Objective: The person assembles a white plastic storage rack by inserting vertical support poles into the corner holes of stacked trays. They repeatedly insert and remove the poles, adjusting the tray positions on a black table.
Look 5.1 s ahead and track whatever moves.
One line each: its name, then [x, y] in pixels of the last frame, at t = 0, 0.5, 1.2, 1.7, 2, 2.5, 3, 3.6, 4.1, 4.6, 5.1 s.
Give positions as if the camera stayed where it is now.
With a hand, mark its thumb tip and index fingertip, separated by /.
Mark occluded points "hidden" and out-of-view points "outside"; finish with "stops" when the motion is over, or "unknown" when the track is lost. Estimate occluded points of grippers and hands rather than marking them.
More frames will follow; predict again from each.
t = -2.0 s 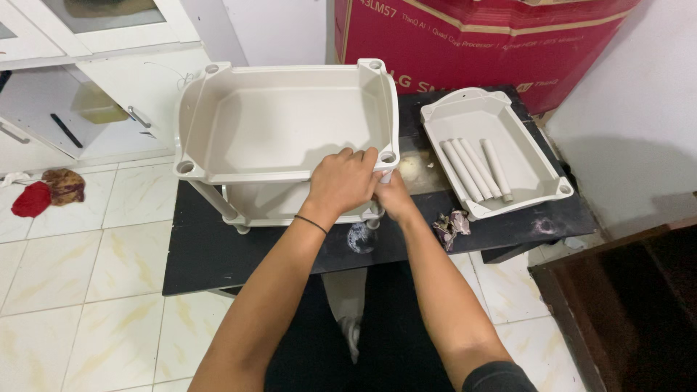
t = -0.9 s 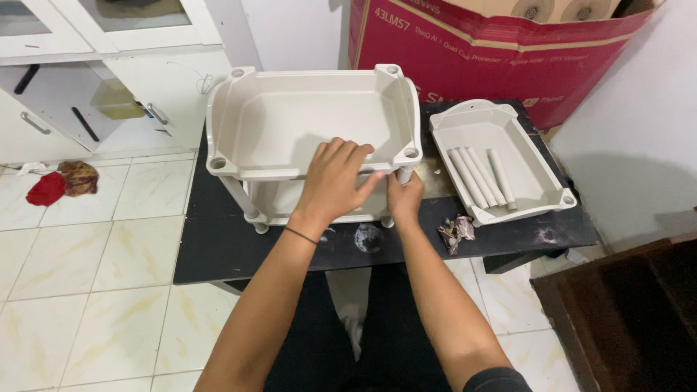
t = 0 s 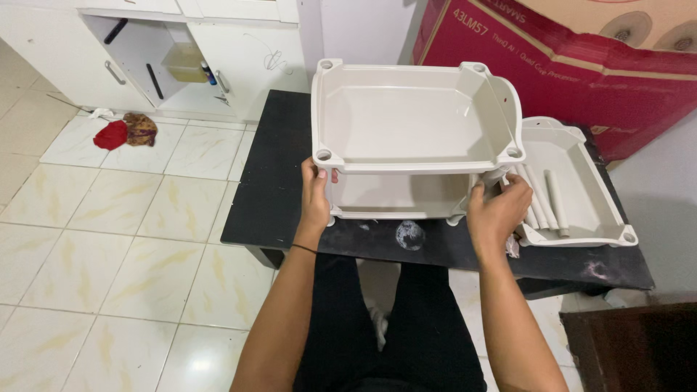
left hand: [323, 169]/[327, 158] [323, 168]/[331, 160] [343, 176]/[326, 160] [344, 176]/[327, 163] [341, 174]/[337, 170] [350, 195]/[346, 191] [341, 181]/[331, 183] [353, 179]/[350, 184] [352, 188]/[348, 190] [349, 184]/[343, 189] [317, 154]/[323, 135]
right hand: [477, 186]/[505, 179] [353, 188]/[357, 159] [342, 180]/[355, 172] [343, 181]/[354, 172] [343, 182]/[354, 173] [343, 183]/[354, 176] [348, 178]/[359, 170] [346, 180]/[357, 174] [345, 179]/[360, 170] [404, 187]/[403, 164] [529, 147]/[506, 144]

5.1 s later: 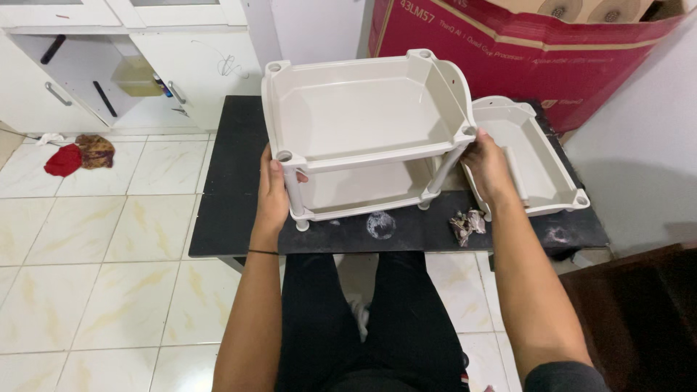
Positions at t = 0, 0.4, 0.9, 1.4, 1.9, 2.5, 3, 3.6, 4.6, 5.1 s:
white plastic tray: [366, 111] [364, 112] [366, 109] [369, 113] [370, 113] [371, 115] [370, 113] [372, 114] [377, 116] [379, 118]
white plastic support pole: [445, 170] [447, 175] [447, 175] [447, 180] [450, 179] [448, 180] [453, 180] [455, 179] [394, 176] [394, 176]
left hand: [273, 159]/[279, 138] [259, 154]/[276, 135] [264, 156]/[279, 136] [264, 152]/[293, 162] [269, 157]/[280, 149] [272, 157]/[283, 154] [271, 157]/[287, 157] [270, 160]/[291, 168] [284, 173]/[273, 173] [292, 164]/[287, 167]
right hand: [482, 130]/[462, 130] [485, 142]/[447, 145] [485, 140]/[451, 147] [473, 145]/[452, 154] [483, 159]/[454, 153] [464, 162]/[467, 156] [473, 158]/[467, 153] [449, 162]/[470, 155] [415, 190]/[441, 190] [407, 202]/[422, 198]

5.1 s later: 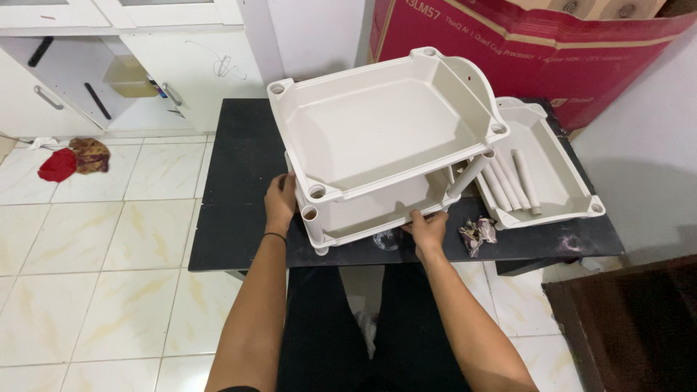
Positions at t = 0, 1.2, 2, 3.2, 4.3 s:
white plastic tray: [383, 124] [352, 104] [379, 100] [369, 102] [378, 111]
white rack base with feet and poles: [372, 198] [347, 185] [366, 192] stops
left hand: [291, 174]/[286, 176] [336, 212]/[329, 208] [308, 188]/[293, 184] [312, 172]/[315, 174] [312, 169]/[317, 174]
right hand: [413, 212]/[428, 208] [410, 197]/[400, 193] [419, 208]/[430, 200] [343, 173]/[368, 165] [365, 186]/[379, 168]

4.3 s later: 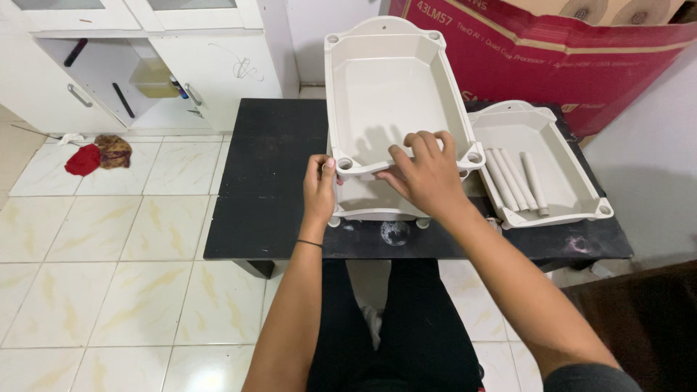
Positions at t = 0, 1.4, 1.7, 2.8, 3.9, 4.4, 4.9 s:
white plastic tray: [396, 102] [362, 104] [363, 102] [388, 108] [390, 108] [394, 105] [396, 102]
white rack base with feet and poles: [383, 183] [352, 168] [358, 169] [384, 172] stops
left hand: [331, 158]/[335, 164] [332, 179]/[342, 182] [309, 158]/[290, 148] [321, 184]/[319, 181] [309, 155]/[313, 148] [307, 154]/[312, 156] [311, 148]/[312, 156]
right hand: [384, 174]/[398, 155] [416, 181]/[416, 186] [404, 189]/[422, 187] [457, 202]/[466, 194] [352, 173]/[365, 160] [351, 172]/[366, 160] [354, 167]/[369, 153]

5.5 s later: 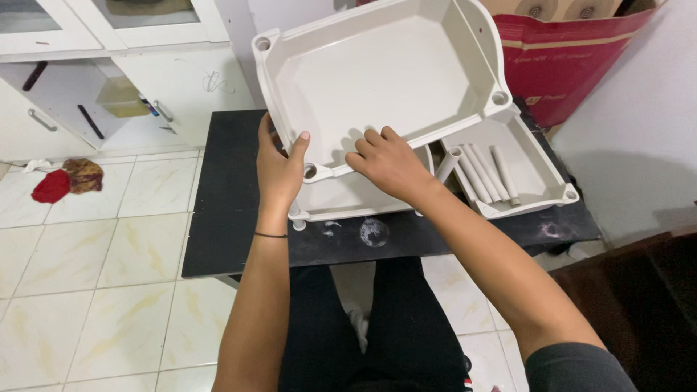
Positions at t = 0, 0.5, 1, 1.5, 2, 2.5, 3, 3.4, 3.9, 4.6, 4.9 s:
white plastic tray: [379, 83] [416, 61] [514, 77] [575, 102] [512, 146] [512, 147] [513, 147] [504, 140] [494, 145] stops
left hand: [305, 137]/[268, 114] [390, 130]/[338, 103] [492, 129]/[427, 117] [508, 130]/[476, 113] [482, 184]/[467, 183] [498, 180]/[478, 183] [469, 175]/[456, 175] [460, 183]/[454, 178] [468, 192]/[453, 193] [463, 192]/[458, 194] [451, 193]/[450, 204]
right hand: [363, 163]/[363, 162] [455, 142]/[480, 111] [536, 151]/[557, 126] [653, 160]/[645, 136] [617, 163]/[580, 157] [587, 170]/[583, 168] [571, 184]/[563, 183] [567, 183]/[561, 179] [552, 193]/[552, 198] [560, 192]/[565, 196] [550, 178]/[570, 170]

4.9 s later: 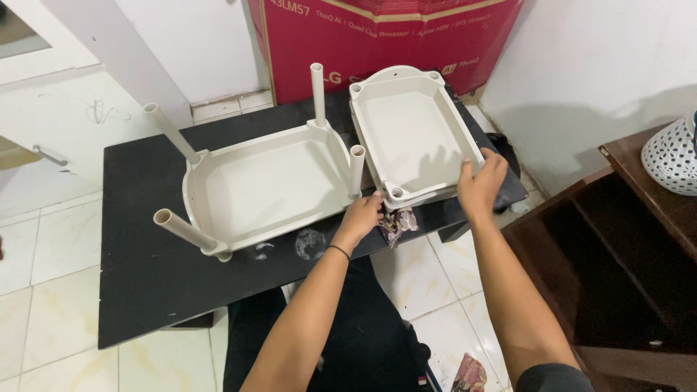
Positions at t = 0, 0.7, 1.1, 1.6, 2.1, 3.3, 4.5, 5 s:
white rack base with feet and poles: [270, 189] [270, 189] [245, 202] [223, 202] [229, 201] [233, 203] [226, 204] [226, 204]
white plastic support pole: [356, 172] [356, 172] [334, 186] [308, 199] [306, 205] [311, 204] [324, 185] [392, 143]
left hand: [378, 192]/[381, 203] [185, 214]/[187, 213] [164, 237]/[144, 226] [285, 239]/[280, 216] [323, 191]/[319, 187] [329, 186]/[323, 194] [318, 168]/[308, 160] [365, 180]/[353, 160]
right hand: [467, 161]/[483, 150] [340, 195]/[349, 174] [324, 203]/[331, 190] [300, 222]/[302, 209] [302, 236]/[313, 210] [304, 235]/[307, 218] [348, 230]/[342, 198] [400, 176]/[410, 163]

